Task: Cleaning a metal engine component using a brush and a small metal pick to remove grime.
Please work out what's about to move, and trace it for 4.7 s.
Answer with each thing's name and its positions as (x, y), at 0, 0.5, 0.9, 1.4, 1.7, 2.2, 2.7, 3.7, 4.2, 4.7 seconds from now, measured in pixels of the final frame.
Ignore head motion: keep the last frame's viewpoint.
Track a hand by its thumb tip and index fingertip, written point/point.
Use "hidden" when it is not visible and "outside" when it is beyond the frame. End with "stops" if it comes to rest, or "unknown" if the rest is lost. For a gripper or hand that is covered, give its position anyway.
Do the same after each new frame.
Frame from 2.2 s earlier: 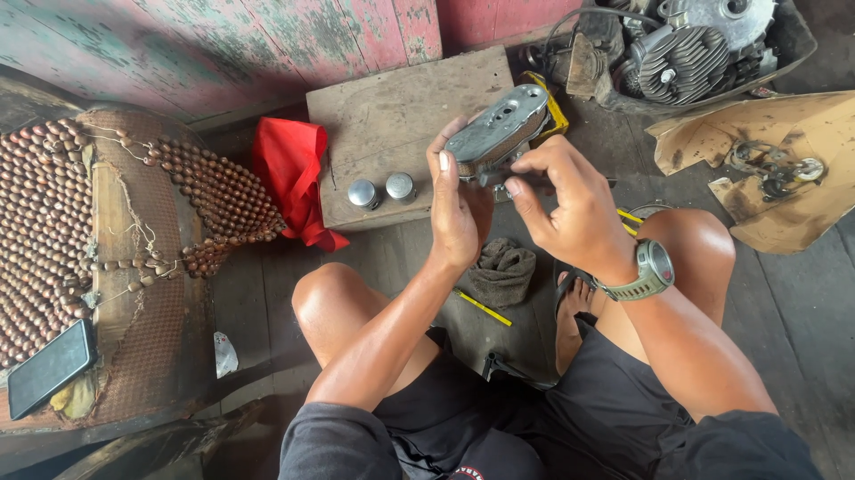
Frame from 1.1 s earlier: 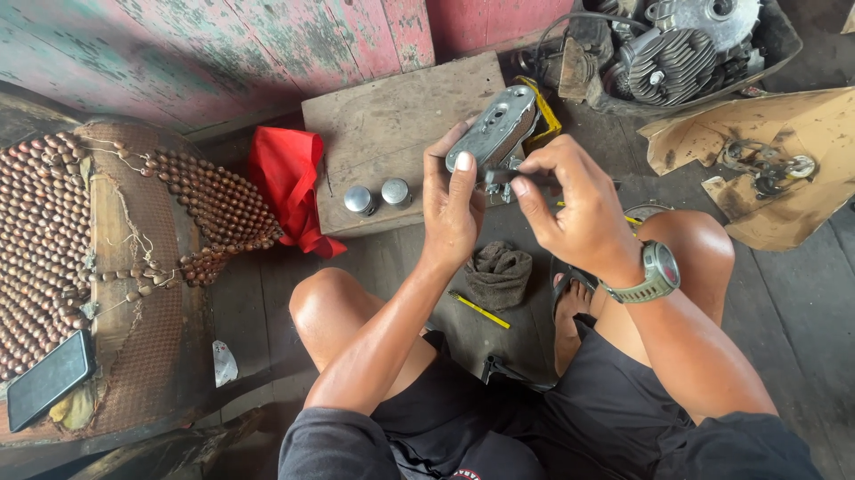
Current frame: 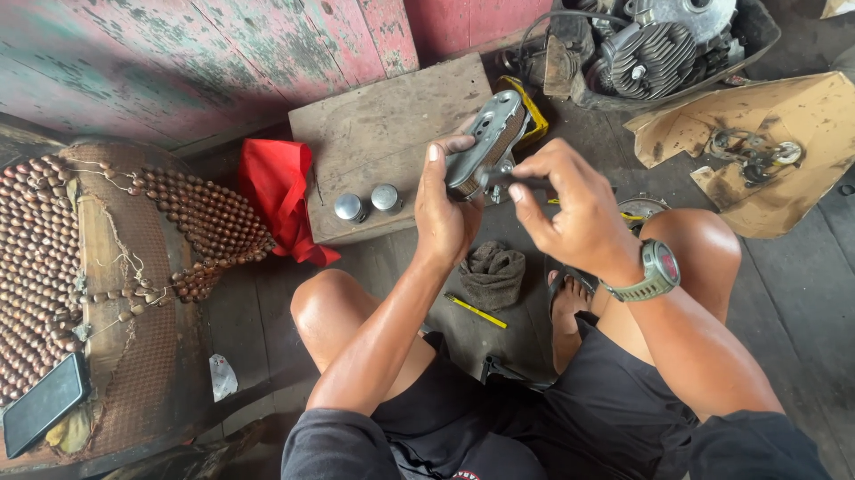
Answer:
oval metal air filter: (488, 141) (483, 141) (481, 141) (480, 141) (479, 141) (483, 141) (483, 144) (481, 143) (479, 143) (471, 149)
small dark-handled brush: (513, 180) (497, 199) (494, 198) (513, 176) (513, 168) (492, 198) (516, 170) (513, 173) (492, 195) (497, 182)
left hand: (430, 145)/(468, 133) (433, 150)/(464, 138) (426, 147)/(461, 132) (417, 150)/(453, 135) (415, 149)/(452, 135) (421, 147)/(460, 135) (418, 150)/(454, 139) (418, 153)/(453, 141) (420, 150)/(456, 139) (408, 155)/(445, 146)
right hand: (518, 184)/(516, 172) (500, 200)/(501, 187) (498, 200)/(501, 191) (511, 185)/(516, 176) (518, 178)/(524, 171) (499, 202)/(502, 193) (524, 177)/(526, 170) (518, 179)/(524, 170) (501, 200)/(504, 190) (505, 191)/(508, 183)

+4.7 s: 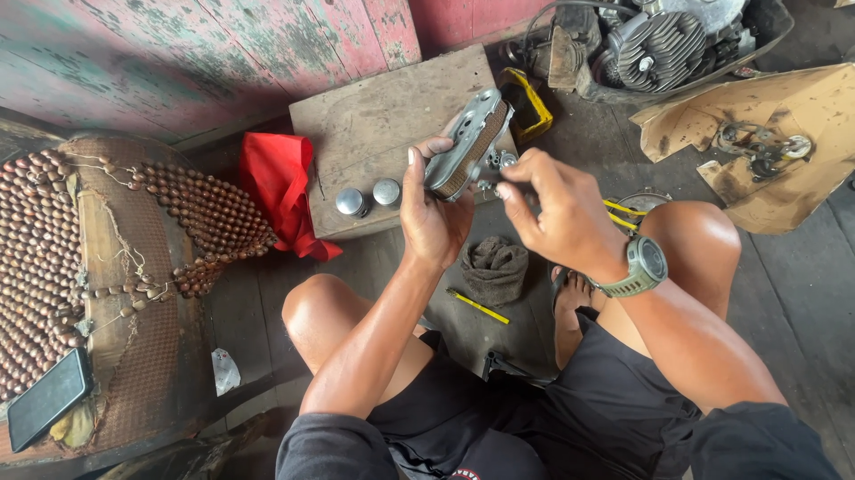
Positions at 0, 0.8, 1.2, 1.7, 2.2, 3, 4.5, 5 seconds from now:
small dark-handled brush: (496, 176) (489, 186) (480, 199) (498, 175) (493, 188) (484, 198) (490, 183) (508, 163)
right hand: (504, 185)/(508, 177) (498, 195)/(501, 184) (487, 206)/(492, 194) (505, 187)/(511, 176) (504, 194)/(508, 185) (495, 202)/(495, 192) (495, 194)/(502, 179) (515, 174)/(523, 163)

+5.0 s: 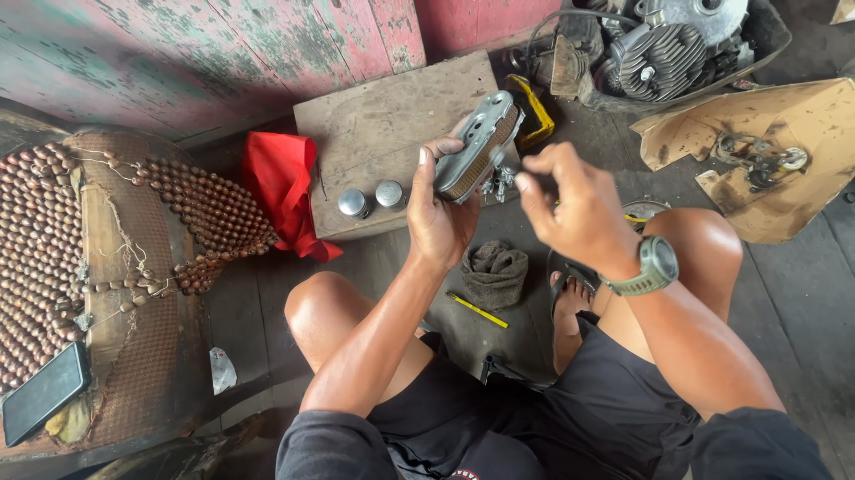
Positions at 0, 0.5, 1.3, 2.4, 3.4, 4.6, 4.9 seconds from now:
small dark-handled brush: (517, 167) (504, 185) (544, 144) (543, 152) (550, 149) stops
left hand: (416, 151)/(450, 144) (424, 151)/(453, 146) (433, 151)/(454, 148) (443, 161)/(452, 161) (475, 168)/(460, 153) (470, 163)/(461, 131) (468, 164)/(459, 133)
right hand: (524, 177)/(532, 167) (512, 193)/(518, 183) (551, 156)/(556, 148) (550, 161)/(556, 155) (557, 157)/(564, 152) stops

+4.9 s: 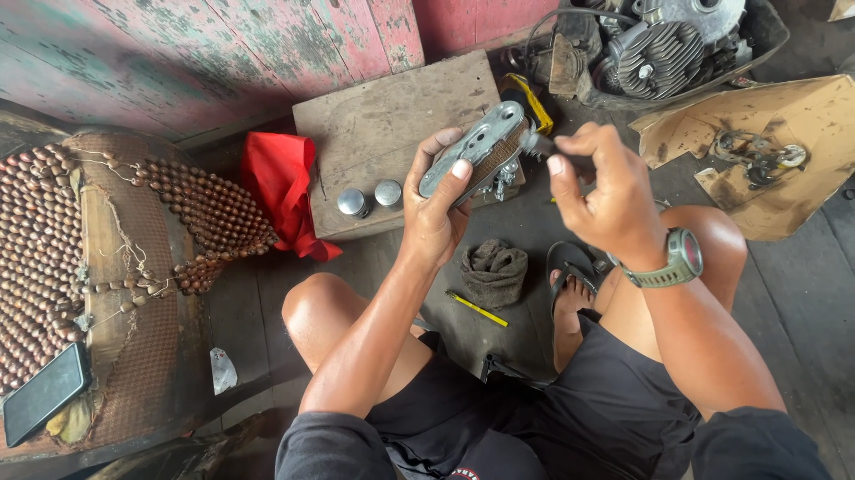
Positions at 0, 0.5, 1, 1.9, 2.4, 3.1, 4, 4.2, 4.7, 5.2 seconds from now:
oval metal air filter: (476, 152) (482, 150) (506, 155) (494, 170) (493, 165) (496, 171) (492, 180) stops
small dark-handled brush: (548, 147) (555, 143) (556, 145) (554, 145) (538, 162) (543, 158) (538, 165) (535, 176) (546, 167) (545, 173)
left hand: (464, 164)/(455, 134) (465, 159)/(458, 128) (494, 179)/(481, 130) (487, 199)/(497, 138) (481, 185)/(493, 130) (486, 189)/(499, 129) (478, 193)/(503, 132) (484, 196)/(506, 132) (509, 193)/(494, 155) (510, 183)/(505, 149)
right hand: (556, 155)/(561, 148) (562, 152)/(567, 142) (565, 152)/(567, 142) (571, 146)/(560, 136) (548, 168)/(540, 157) (556, 162)/(549, 150) (553, 169)/(545, 161) (546, 179)/(540, 172) (557, 167)/(554, 162) (555, 174)/(548, 167)

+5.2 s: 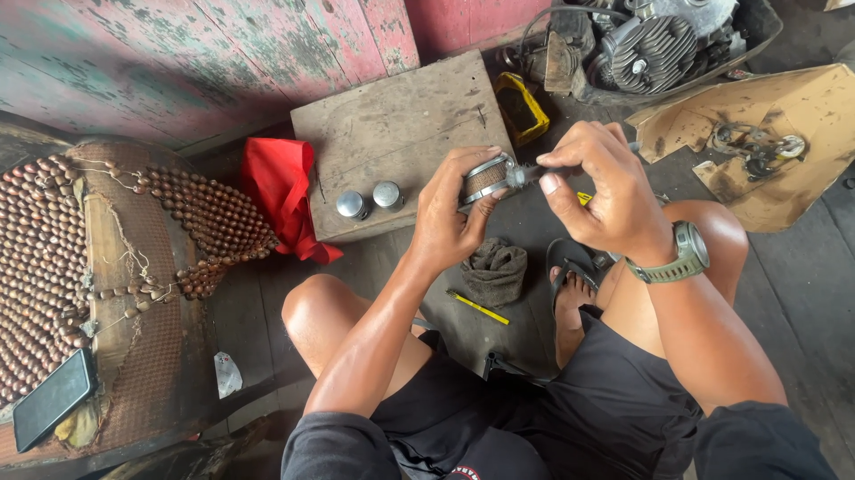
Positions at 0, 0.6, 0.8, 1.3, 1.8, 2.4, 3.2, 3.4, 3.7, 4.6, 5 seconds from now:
left hand: (504, 183)/(498, 149) (505, 187)/(499, 153) (503, 185)/(501, 151) (501, 184)/(495, 146) (501, 184)/(492, 149) (489, 177)/(479, 146) (490, 180)/(481, 147) (493, 180)/(484, 148) (491, 180)/(482, 149) (488, 179)/(476, 157) (482, 181)/(463, 155)
right hand: (548, 172)/(541, 166) (544, 178)/(538, 172) (540, 181)/(534, 175) (541, 178)/(536, 174) (542, 175)/(537, 171) (540, 169)/(537, 163) (540, 170)/(538, 167) (535, 175)/(533, 172) (535, 174)/(536, 169) (532, 182)/(531, 181) (532, 175)/(533, 174)

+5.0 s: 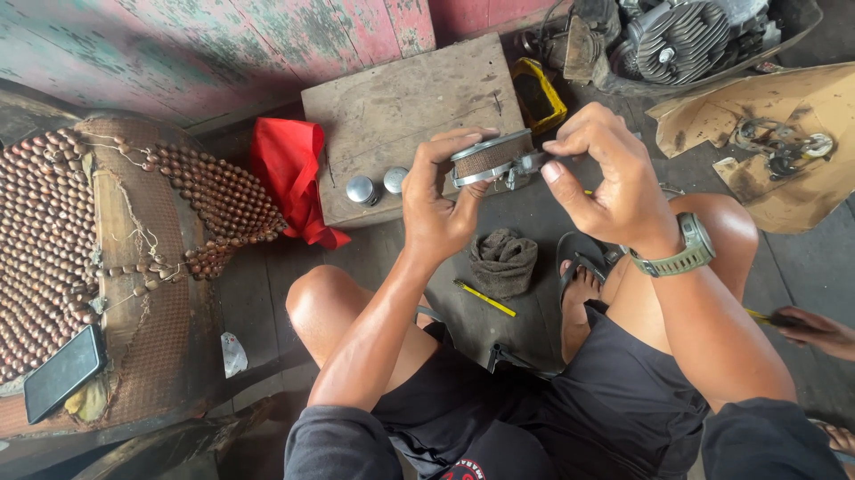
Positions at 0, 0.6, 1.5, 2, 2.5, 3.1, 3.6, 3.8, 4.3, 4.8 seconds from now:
oval metal air filter: (489, 159) (492, 161) (509, 204) (482, 218) (478, 205) (479, 216) (493, 225) (498, 228) (513, 244) (525, 215)
small dark-handled brush: (546, 159) (545, 159) (549, 218) (528, 226) (501, 63) (500, 204) (525, 214) (525, 218) (543, 231) (562, 198)
left hand: (497, 168)/(478, 140) (503, 168)/(479, 136) (516, 212)/(496, 187) (484, 216)/(469, 204) (462, 200)/(453, 187) (476, 214)/(462, 198) (494, 224)/(482, 204) (499, 229)/(487, 208) (514, 245)/(503, 223) (529, 216)/(509, 198)
right hand: (549, 164)/(550, 162) (549, 163)/(548, 158) (554, 224)/(546, 217) (532, 233)/(530, 221) (506, 73)/(508, 63) (506, 208)/(500, 199) (528, 219)/(523, 211) (529, 223)/(525, 216) (551, 233)/(541, 226) (565, 204)/(560, 193)

